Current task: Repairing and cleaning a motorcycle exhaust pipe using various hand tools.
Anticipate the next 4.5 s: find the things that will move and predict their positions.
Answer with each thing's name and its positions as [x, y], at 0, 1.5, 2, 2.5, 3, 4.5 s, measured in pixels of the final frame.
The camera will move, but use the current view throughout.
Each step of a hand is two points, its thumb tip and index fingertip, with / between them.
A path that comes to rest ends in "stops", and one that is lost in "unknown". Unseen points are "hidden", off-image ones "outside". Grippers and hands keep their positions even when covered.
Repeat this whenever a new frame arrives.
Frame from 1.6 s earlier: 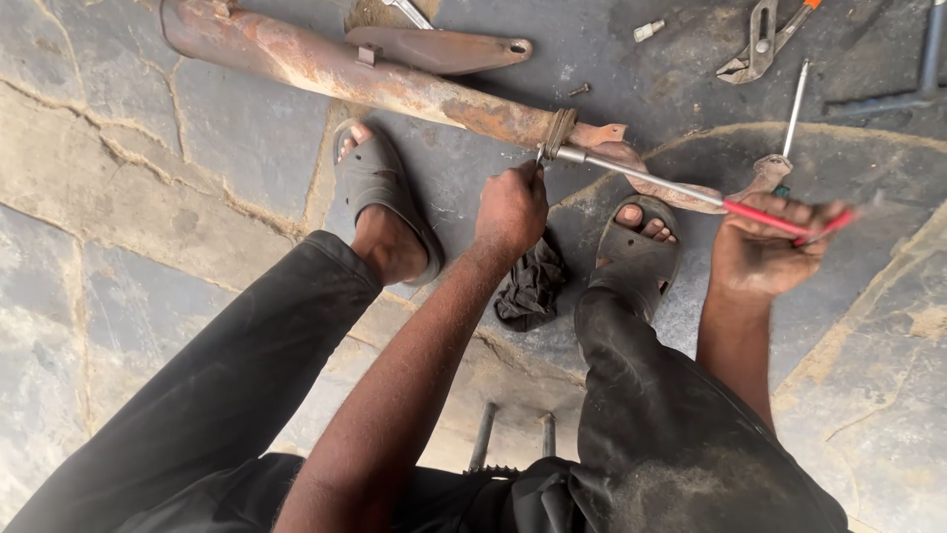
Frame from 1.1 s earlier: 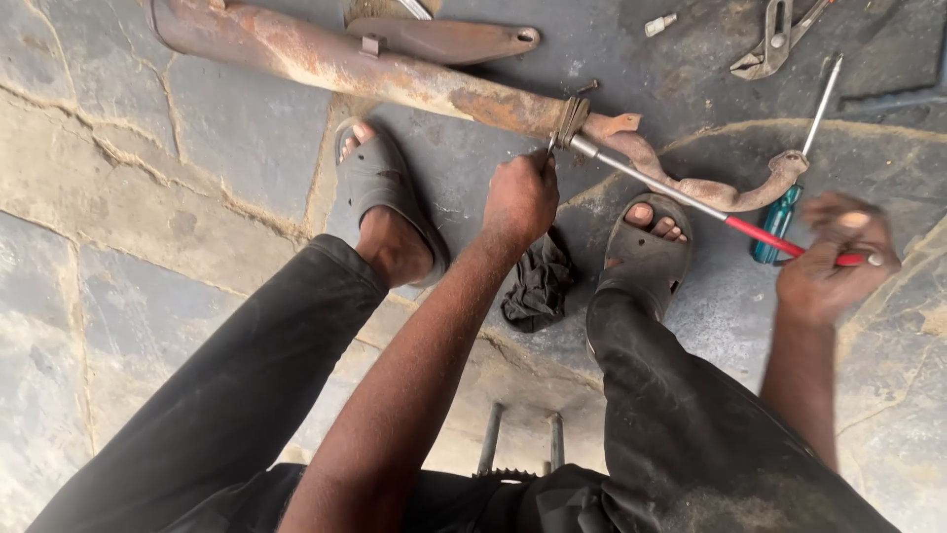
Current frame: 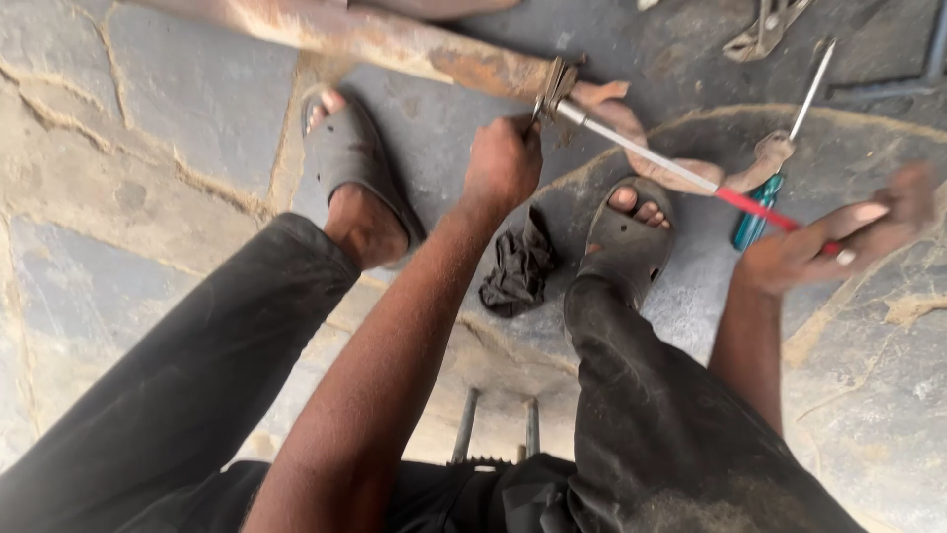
red T-handle socket wrench: [718, 192] [727, 186] [713, 183] [734, 151] [722, 169] [731, 173]
right hand: [852, 180]/[834, 147] [857, 182]/[851, 154] [835, 186]/[802, 183] [885, 195]/[901, 162] [824, 170]/[806, 151] [851, 167]/[797, 152]

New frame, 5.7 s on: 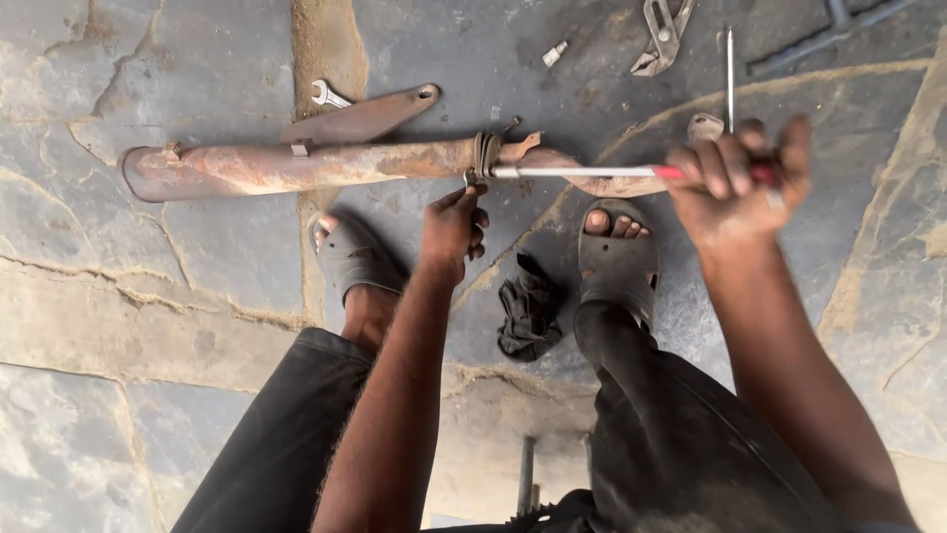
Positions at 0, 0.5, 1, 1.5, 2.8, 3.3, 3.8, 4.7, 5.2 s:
rusty exhaust muffler with bracket: [303, 164] [303, 164] [302, 167] [260, 161] stops
curved rusty header pipe: [610, 184] [610, 184] [624, 177] [654, 173] [654, 173] [663, 162] stops
red T-handle socket wrench: [654, 172] [871, 231] [860, 236] stops
small silver open-end spanner: [469, 184] [447, 218] stops
black rag: [528, 309] [528, 309] [528, 309] [528, 309] [528, 309] [528, 309] [531, 329] [590, 241] [598, 239]
small rusty bolt: hidden hidden hidden hidden hidden hidden [528, 147] [532, 146] [537, 100]
left hand: [473, 188]/[486, 186] [419, 192]/[394, 156] [449, 171]/[449, 135] [457, 246]/[448, 201] [530, 212]/[515, 174] [484, 183]/[477, 164] [525, 344]/[547, 311] [542, 197]/[488, 148] [556, 138]/[559, 126]
right hand: [819, 121]/[764, 155] outside [568, 197]/[579, 148] [648, 132]/[678, 90] [577, 226]/[581, 196] [574, 188]/[597, 158] [647, 196]/[659, 177] [588, 254]/[594, 231] [598, 250]/[603, 229]

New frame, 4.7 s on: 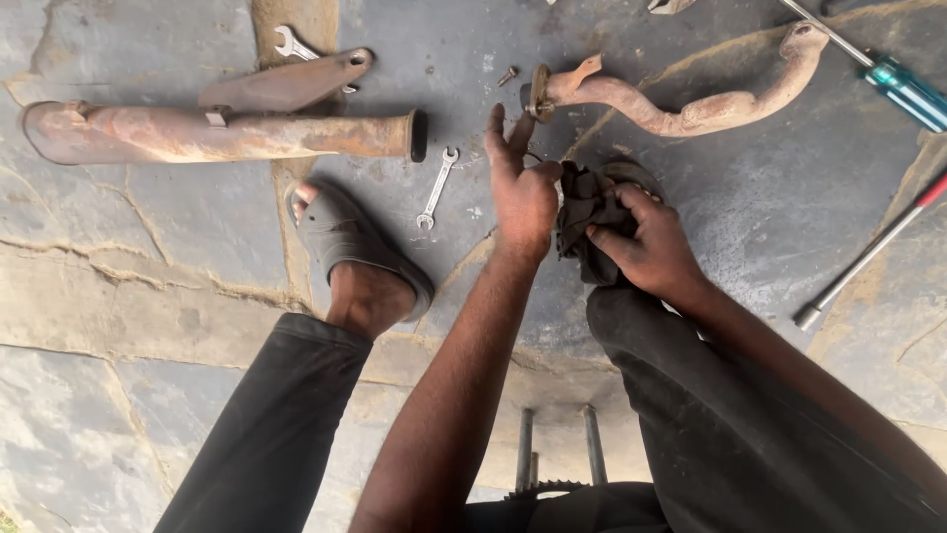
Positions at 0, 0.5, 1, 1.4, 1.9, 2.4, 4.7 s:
rusty exhaust muffler with bracket: [219, 133] [219, 133] [219, 133] [219, 133] [217, 146] [223, 225] outside
black rag: [592, 219] [598, 215] [568, 211] [680, 203] [684, 212] [623, 230] hidden
small rusty bolt: [527, 113] [532, 57] [536, 3] [536, 3] [536, 3] [536, 3] hidden
left hand: [539, 173]/[477, 117] [554, 103]/[558, 89] [588, 245]/[561, 216] [292, 90]/[308, 91] [317, 103]/[284, 76] [314, 263]/[290, 241] outside
right hand: [590, 235]/[596, 209] [600, 231]/[607, 206] [586, 221]/[570, 200] [683, 185]/[697, 173] [703, 236]/[744, 180] [656, 245]/[685, 188] unknown

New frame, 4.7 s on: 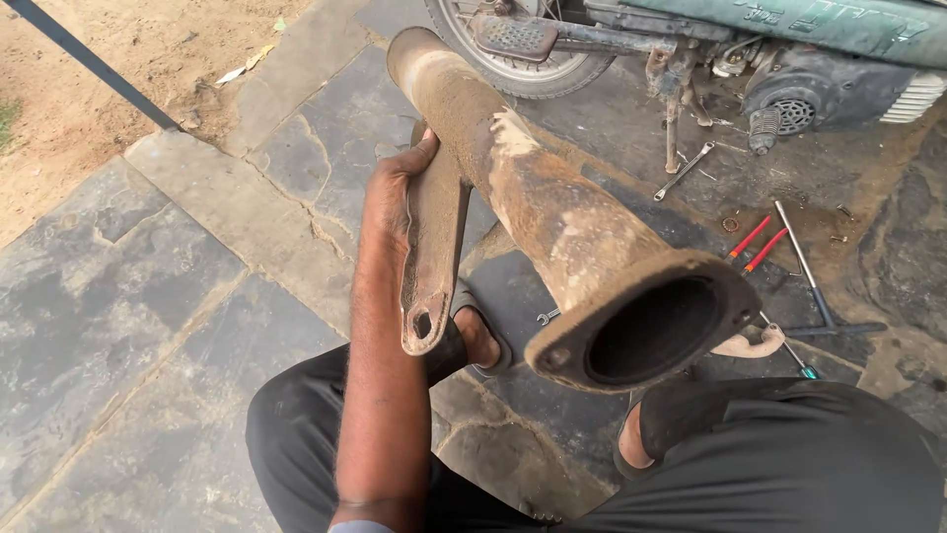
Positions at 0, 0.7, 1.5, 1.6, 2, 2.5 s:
rusty exhaust muffler with bracket: [518, 185] [490, 93] [604, 224] [610, 226] [652, 277] [613, 287]
black rag: hidden outside [665, 221] [669, 231] [705, 303] [702, 302]
left hand: [425, 133]/[451, 145] [536, 188]/[523, 180] [558, 320]/[533, 296] [544, 324]/[529, 308] [559, 364]/[553, 350] [555, 326]/[554, 313]

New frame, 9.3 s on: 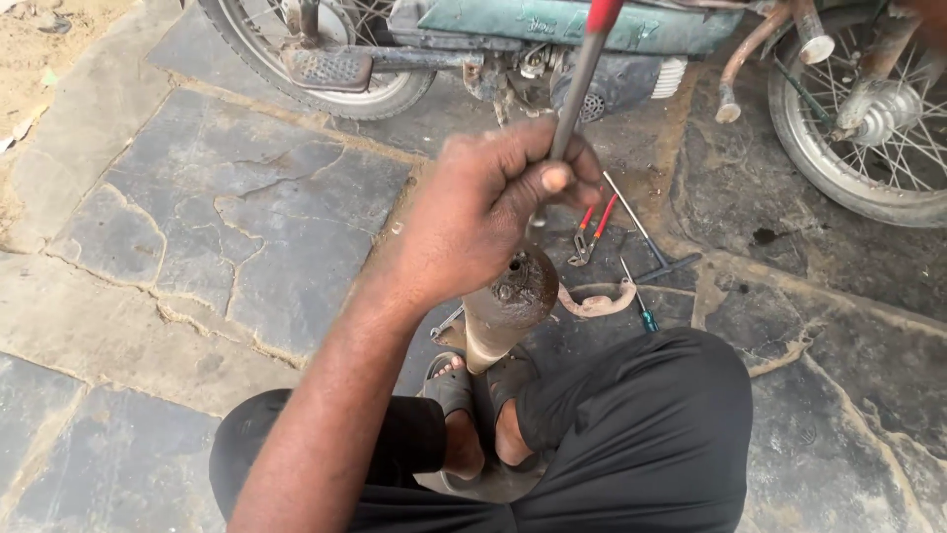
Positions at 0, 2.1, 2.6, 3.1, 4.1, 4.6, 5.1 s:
red T-handle socket wrench: [592, 41] hidden hidden [655, 66] outside [628, 53] [634, 56]
left hand: [574, 173]/[591, 173] [462, 301]/[466, 309] [412, 227]/[427, 234] [665, 85]/[726, 22] [681, 4]/outside [654, 84]/[620, 91] [635, 111]/[620, 112]

